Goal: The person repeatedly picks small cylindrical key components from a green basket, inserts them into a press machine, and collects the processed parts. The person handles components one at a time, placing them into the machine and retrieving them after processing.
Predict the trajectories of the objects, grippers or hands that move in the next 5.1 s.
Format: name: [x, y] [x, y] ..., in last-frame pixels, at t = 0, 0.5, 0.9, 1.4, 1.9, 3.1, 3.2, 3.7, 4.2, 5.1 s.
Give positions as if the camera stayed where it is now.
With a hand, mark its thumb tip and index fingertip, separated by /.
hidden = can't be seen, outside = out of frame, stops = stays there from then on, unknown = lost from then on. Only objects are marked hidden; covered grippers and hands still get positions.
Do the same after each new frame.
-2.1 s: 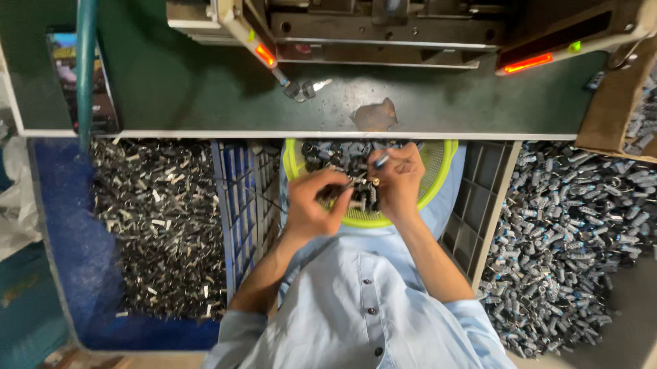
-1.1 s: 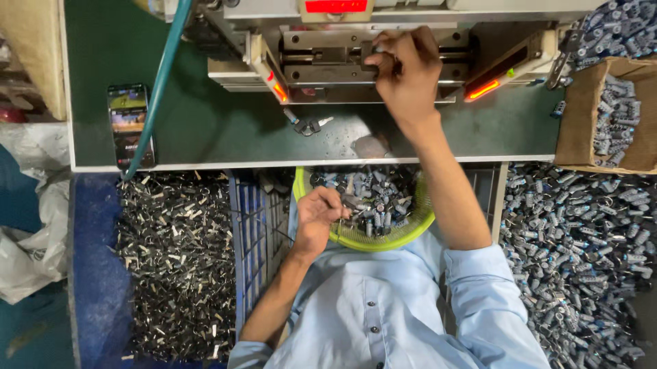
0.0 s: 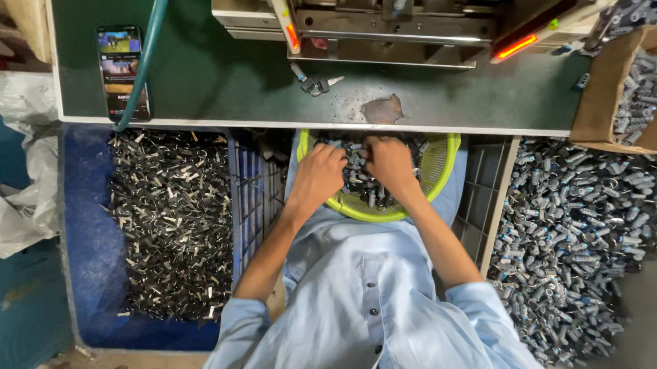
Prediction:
small gray-blue cylindrical component: hidden hidden [351, 166] [363, 163] [383, 161] hidden hidden hidden hidden hidden
small gray-blue cylindrical component: hidden hidden hidden hidden hidden hidden [368, 180] [387, 173] [410, 104] [397, 16]
left hand: [347, 160]/[344, 157] [342, 167]/[346, 161] [340, 162]/[340, 159] [365, 171]/[360, 158] [263, 189]/[262, 185] [351, 176]/[360, 163] [360, 175]/[366, 163] [377, 170]/[375, 163] [336, 161]/[341, 164] [348, 173]/[342, 160]
right hand: [363, 152]/[363, 143] [368, 177]/[372, 169] [346, 181]/[349, 157] [373, 169]/[376, 161] [382, 162]/[388, 153] [385, 169]/[384, 158] [379, 182]/[380, 167] [388, 180]/[403, 173] [410, 102]/[433, 95] [360, 176]/[360, 169]

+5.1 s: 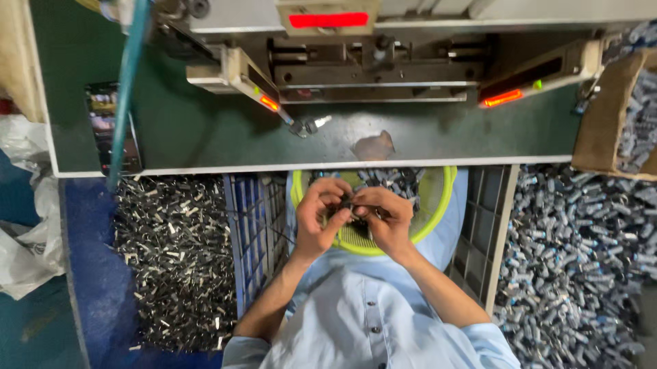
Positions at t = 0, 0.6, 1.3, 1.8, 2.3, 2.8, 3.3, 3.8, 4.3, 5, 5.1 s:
small gray-blue cylindrical component: [350, 203] [365, 186] [380, 47] [363, 48] [363, 48] hidden hidden hidden hidden hidden hidden
small gray-blue cylindrical component: hidden hidden hidden hidden hidden [378, 204] [392, 75] [373, 46] [378, 55] hidden hidden
small gray-blue cylindrical component: hidden hidden hidden hidden hidden hidden hidden hidden [351, 199] [386, 176] [394, 148]
left hand: [343, 211]/[336, 197] [332, 215]/[341, 203] [343, 208]/[335, 173] [382, 160]/[388, 133] [365, 194]/[365, 191] [368, 210]/[366, 203] [341, 210]/[343, 204] [338, 192]/[338, 187] [340, 196]/[337, 187] [229, 222]/[264, 212] [208, 212]/[254, 202]
right hand: [356, 209]/[356, 202] [364, 189]/[373, 182] [393, 50]/[385, 49] [403, 182]/[399, 177] [384, 198]/[380, 177] [381, 211]/[392, 198] [409, 85]/[408, 70] [389, 59]/[380, 44] [358, 199]/[364, 190] [382, 177]/[403, 165] [396, 144]/[418, 143]

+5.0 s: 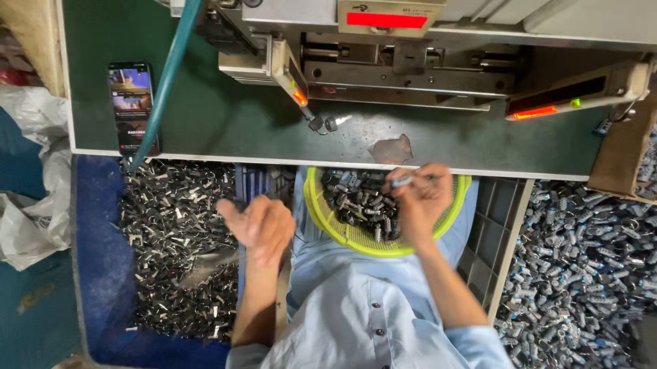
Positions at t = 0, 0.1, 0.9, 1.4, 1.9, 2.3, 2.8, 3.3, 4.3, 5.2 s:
small gray-blue cylindrical component: [401, 181] [414, 154] [408, 57] [408, 57] hidden hidden hidden hidden hidden hidden
left hand: [243, 214]/[279, 207] [225, 202]/[269, 196] [257, 128]/[264, 144] [383, 198]/[388, 189] [332, 87]/[351, 75] [343, 84]/[334, 75] [347, 89]/[333, 85] [351, 80]/[364, 78] [365, 68]/[368, 63] [367, 68]/[372, 64]
right hand: [396, 181]/[418, 171] [415, 150]/[438, 150] [388, 194]/[392, 184] [389, 201]/[395, 192] [408, 219]/[403, 212] [394, 220]/[393, 217] [391, 220]/[392, 216] stops

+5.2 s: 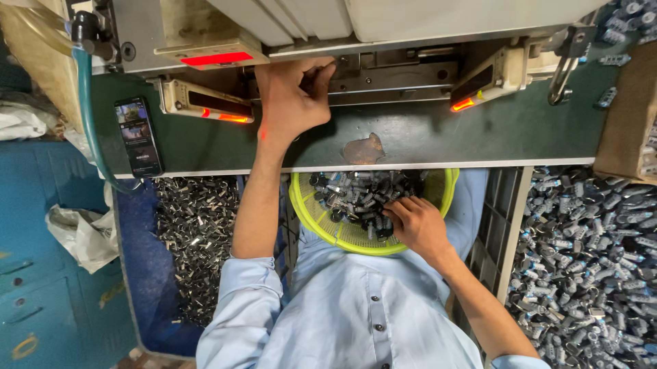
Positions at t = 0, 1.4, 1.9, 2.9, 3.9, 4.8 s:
left hand: [326, 70]/[327, 66] [332, 74]/[330, 68] [323, 74]/[332, 58] [328, 68]/[326, 64] [363, 81]/[351, 72] [366, 79]/[373, 55]

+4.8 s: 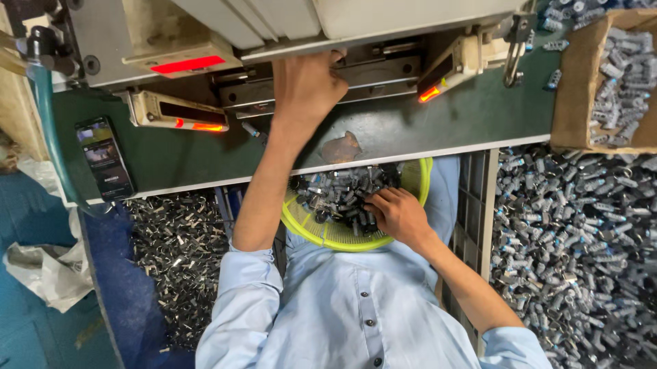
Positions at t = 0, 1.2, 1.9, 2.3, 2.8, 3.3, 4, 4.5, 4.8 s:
small gray-blue cylindrical component: hidden hidden hidden hidden hidden [348, 203] [328, 55] [329, 46] [329, 46]
left hand: [335, 80]/[338, 56] [40, 101]/[12, 97] [116, 65]/[90, 62] [130, 80]/[81, 72] [351, 219]/[339, 200] [330, 217]/[331, 214] [317, 219]/[317, 209] [329, 204]/[323, 197] [332, 209]/[320, 208]
right hand: [367, 207]/[370, 202] [357, 214]/[367, 190] [361, 204]/[365, 185] [333, 172]/[338, 154] [361, 213]/[354, 203] [355, 204]/[362, 196] [355, 67]/[340, 57] [340, 182]/[335, 170] [346, 201]/[347, 189]

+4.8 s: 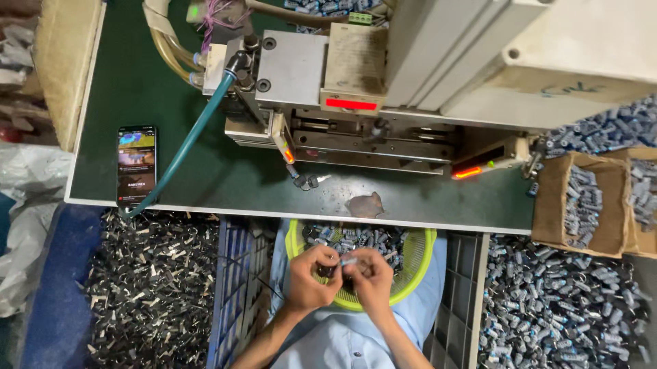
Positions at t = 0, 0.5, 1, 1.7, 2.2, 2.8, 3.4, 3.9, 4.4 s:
small gray-blue cylindrical component: [348, 262] [367, 238] [369, 128] [378, 131] [371, 134] [371, 134] hidden hidden hidden
small gray-blue cylindrical component: hidden hidden hidden hidden hidden hidden [362, 262] [382, 217] [398, 180]
left hand: [339, 265]/[331, 261] [246, 276]/[258, 277] [333, 276]/[331, 273] [337, 261]/[332, 253] [363, 250]/[361, 247] [361, 270]/[359, 261] [358, 264]/[356, 255] [337, 261]/[338, 253] [318, 265]/[320, 264]
right hand: [346, 263]/[350, 251] [364, 237]/[372, 235] [388, 142]/[374, 129] [389, 142]/[379, 130] [390, 239]/[386, 235] [379, 237]/[382, 225] [367, 265]/[370, 256] [381, 222]/[397, 213] [387, 192]/[403, 178]

